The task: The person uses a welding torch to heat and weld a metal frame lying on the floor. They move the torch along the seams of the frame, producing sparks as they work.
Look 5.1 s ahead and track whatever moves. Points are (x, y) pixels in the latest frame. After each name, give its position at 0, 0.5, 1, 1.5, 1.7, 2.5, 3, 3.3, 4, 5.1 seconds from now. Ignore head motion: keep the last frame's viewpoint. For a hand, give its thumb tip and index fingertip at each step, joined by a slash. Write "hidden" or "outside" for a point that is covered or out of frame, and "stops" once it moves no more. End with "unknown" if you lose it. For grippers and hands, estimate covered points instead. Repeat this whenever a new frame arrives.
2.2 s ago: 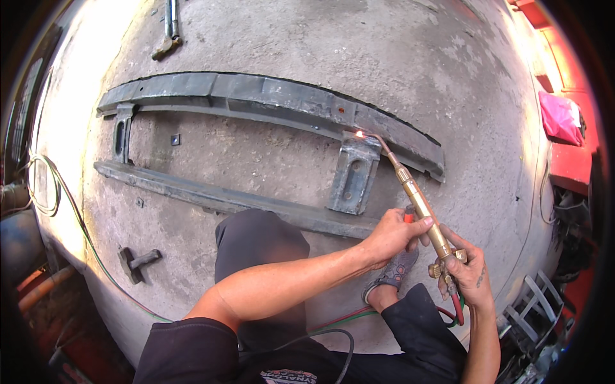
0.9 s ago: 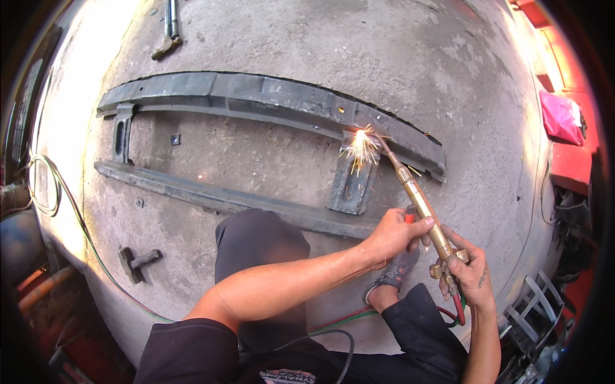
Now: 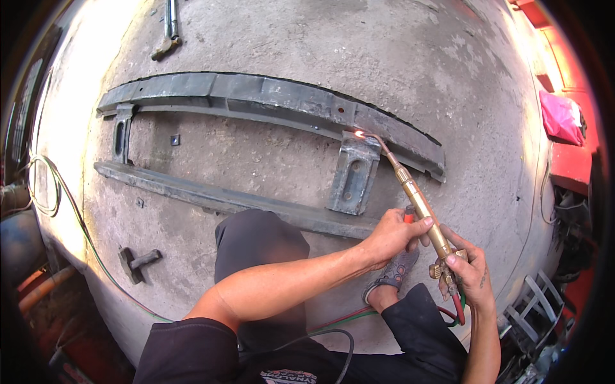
brass welding torch with hoses: (422, 207) (422, 207) (422, 207) (421, 207) (421, 207) (421, 207) (420, 207) (421, 207) (420, 206) (434, 222)
small orange lighter: (408, 218) (408, 217) (409, 217) (409, 217) (408, 217) (407, 217) (408, 216) (409, 217) (409, 216) (422, 231)
left hand: (431, 219)/(432, 227) (431, 219)/(432, 226) (432, 219)/(431, 227) (431, 220)/(432, 226) (430, 220)/(432, 226) (430, 219)/(432, 226) (430, 219)/(431, 226) (431, 219)/(430, 227) (431, 219)/(431, 226) (444, 234)/(444, 245)
right hand: (448, 257)/(440, 233) (446, 258)/(440, 234) (445, 258)/(440, 233) (445, 261)/(439, 233) (444, 262)/(438, 232) (444, 261)/(442, 227) (446, 257)/(441, 227) (443, 260)/(439, 232) (445, 257)/(440, 232) (443, 283)/(450, 248)

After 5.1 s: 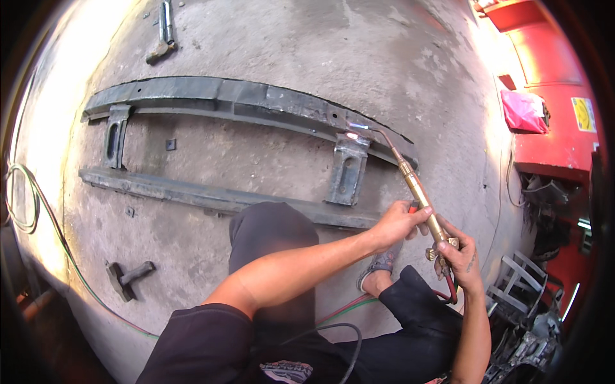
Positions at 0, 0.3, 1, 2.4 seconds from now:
brass welding torch with hoses: (421, 200) (429, 197) (417, 132) (376, 149)
small orange lighter: (412, 208) (415, 209) (379, 178) (387, 162)
left hand: (430, 208)/(431, 218) (434, 210)/(430, 221) (397, 166)/(395, 179) (392, 142)/(419, 160)
right hand: (439, 244)/(437, 219) (453, 244)/(446, 216) (438, 176)/(422, 145) (406, 182)/(401, 149)

